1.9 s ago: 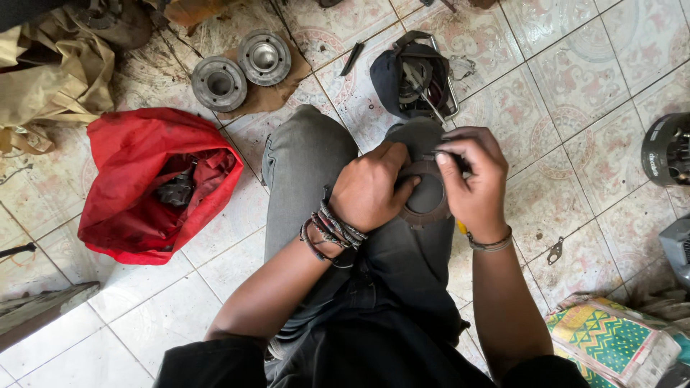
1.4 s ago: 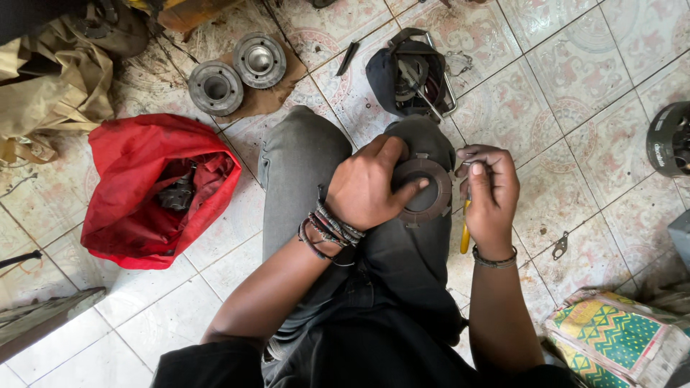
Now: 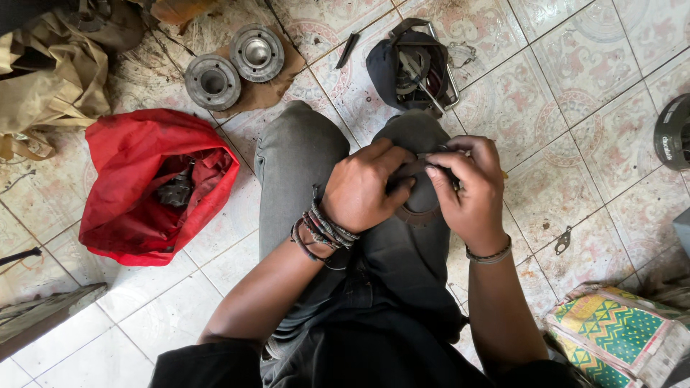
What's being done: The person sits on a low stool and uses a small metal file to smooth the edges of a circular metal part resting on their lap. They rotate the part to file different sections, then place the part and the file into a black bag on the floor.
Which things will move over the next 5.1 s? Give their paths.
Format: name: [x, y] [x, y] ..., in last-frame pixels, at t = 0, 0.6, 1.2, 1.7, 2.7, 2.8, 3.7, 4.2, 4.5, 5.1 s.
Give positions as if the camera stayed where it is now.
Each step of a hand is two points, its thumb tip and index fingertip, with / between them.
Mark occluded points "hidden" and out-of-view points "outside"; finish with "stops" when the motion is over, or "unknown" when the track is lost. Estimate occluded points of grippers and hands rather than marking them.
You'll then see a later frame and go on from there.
yellow-handled pliers: [454, 179] [451, 170] [451, 169] [449, 170] [449, 167] [448, 166] [445, 170] stops
right hand: [429, 163]/[428, 158] [446, 165]/[438, 166] [446, 165]/[444, 163] [438, 159]/[433, 159] [431, 156]/[435, 157] [431, 156]/[435, 158] [427, 162]/[430, 164] stops

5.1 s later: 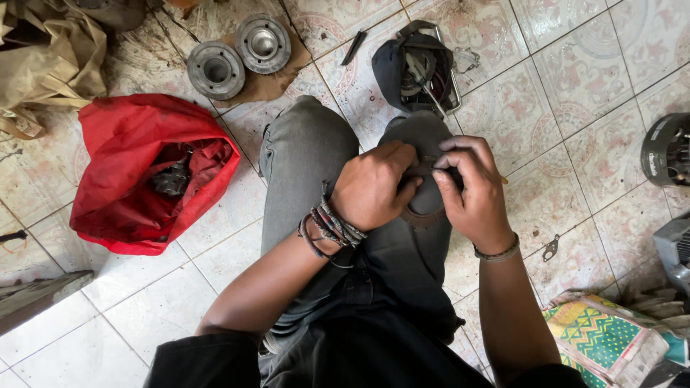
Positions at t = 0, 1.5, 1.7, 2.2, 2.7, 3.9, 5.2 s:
brown ring-shaped clutch plate: [423, 194] [433, 196] [430, 200] [441, 193] [438, 201] [426, 196] [426, 197]
yellow-handled pliers: [455, 175] [464, 232] [466, 244] [485, 236] [511, 192] [485, 177] [465, 177]
left hand: [417, 183]/[409, 168] [435, 181]/[412, 165] [420, 175]/[413, 168] [413, 192]/[412, 162] [423, 195]/[423, 166] [420, 181]/[415, 170] [421, 183]/[414, 171]
right hand: [437, 166]/[440, 167] [464, 172]/[461, 171] [461, 182]/[458, 191] [500, 191]/[499, 185] [460, 179]/[457, 173] [444, 171]/[440, 171] [449, 170]/[445, 170]

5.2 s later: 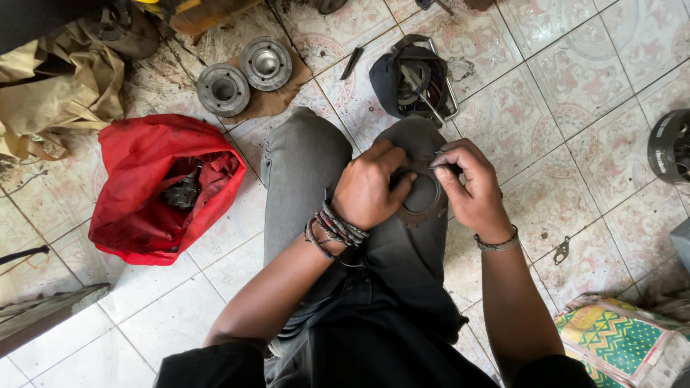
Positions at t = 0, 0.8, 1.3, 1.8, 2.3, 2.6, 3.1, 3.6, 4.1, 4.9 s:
yellow-handled pliers: [454, 170] [448, 167] [445, 169] [447, 173] [469, 178] [474, 180] [472, 180] [448, 175] [454, 210] [452, 212]

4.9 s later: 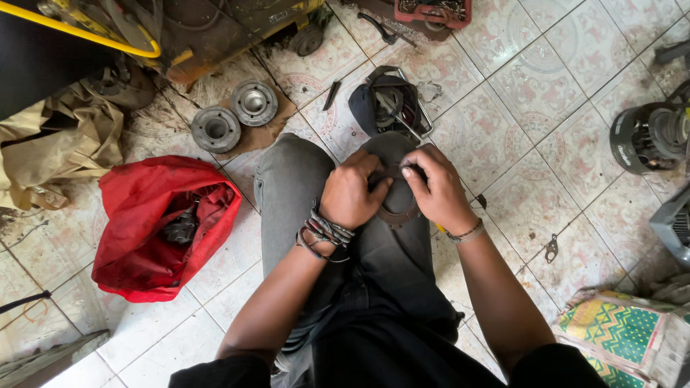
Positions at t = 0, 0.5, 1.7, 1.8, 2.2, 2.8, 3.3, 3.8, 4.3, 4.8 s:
brown ring-shaped clutch plate: [398, 197] [398, 198] [392, 189] [387, 187] [325, 91] [362, 55] [371, 69] [370, 78] [368, 85] [356, 90]
yellow-handled pliers: [431, 209] [434, 214] [467, 210] [474, 215] [587, 217] [452, 73] [416, 82] [410, 72] [376, 104] [376, 104]
left hand: [391, 182]/[381, 176] [390, 183]/[381, 177] [377, 176]/[375, 170] [369, 172]/[366, 166] [292, 81]/[288, 79] [345, 45]/[344, 37] [356, 71]/[350, 69] [356, 82]/[351, 80] [354, 89]/[349, 87] [343, 95]/[339, 94]
right hand: [404, 168]/[402, 165] [404, 169]/[401, 166] [478, 154]/[474, 154] [485, 153]/[481, 150] [609, 94]/[605, 94] [464, 56]/[466, 45] [423, 78]/[417, 72] [418, 66]/[413, 66] [427, 90]/[427, 89] [421, 87]/[419, 84]

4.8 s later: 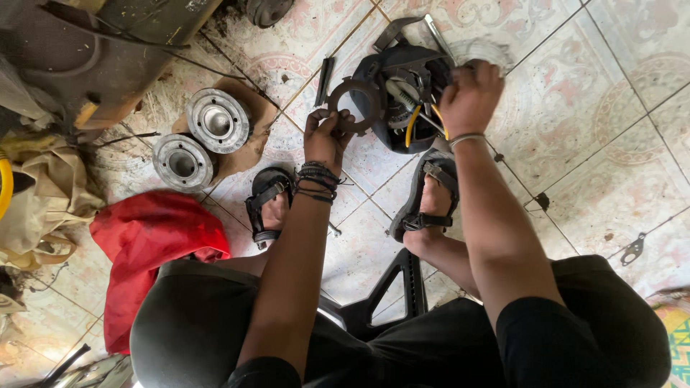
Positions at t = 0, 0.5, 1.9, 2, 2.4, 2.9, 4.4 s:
brown ring-shaped clutch plate: [355, 106] [350, 131] hidden hidden hidden hidden hidden
black tool bag: [403, 97] [396, 105] [376, 115] [378, 117] [385, 114] [384, 115] [394, 119]
round silver clutch hub: hidden hidden [369, 115] [369, 115] [369, 115] [378, 108] [461, 67]
left hand: [336, 116]/[330, 117] [329, 128]/[325, 132] [351, 127]/[349, 132] [350, 127]/[350, 133] [354, 128]/[355, 136] [359, 132]/[356, 143] [395, 109]/[387, 98]
right hand: [457, 82]/[454, 76] [428, 109]/[434, 104] [396, 125]/[401, 126] [409, 117]/[411, 117] [386, 113]/[398, 100] [373, 114]/[399, 97] [464, 64]/[458, 62]

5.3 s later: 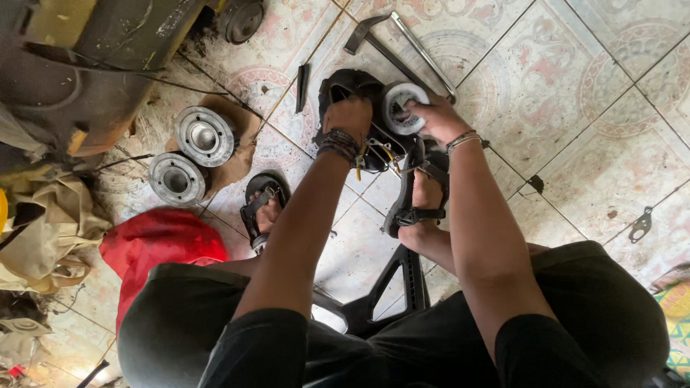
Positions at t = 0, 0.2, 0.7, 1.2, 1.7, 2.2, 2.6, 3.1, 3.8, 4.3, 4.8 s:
brown ring-shaped clutch plate: hidden hidden hidden hidden hidden hidden hidden hidden hidden [335, 186] [346, 161]
black tool bag: [361, 115] [361, 119] [356, 123] [354, 118] [354, 119] [357, 120] [360, 119] [355, 120] [344, 130] [343, 124] [342, 111]
round silver clutch hub: [405, 109] [417, 81] hidden hidden hidden hidden hidden hidden hidden hidden hidden
left hand: [358, 106]/[346, 91] [342, 122]/[346, 115] [343, 123]/[351, 107] [347, 132]/[359, 113] [338, 133]/[349, 114] [359, 138]/[363, 134] [361, 137]/[358, 136] [354, 137]/[352, 132] [326, 129]/[313, 116] [341, 151]/[332, 162] [333, 122]/[333, 126]
right hand: [408, 101]/[410, 96] [423, 78]/[420, 76] [386, 117]/[387, 106] [381, 124]/[384, 111] [366, 126]/[380, 109] [375, 117]/[369, 107] [395, 109]/[400, 106] [384, 104]/[387, 107] [347, 140]/[370, 100] [338, 155]/[369, 102] [369, 121]/[371, 122]

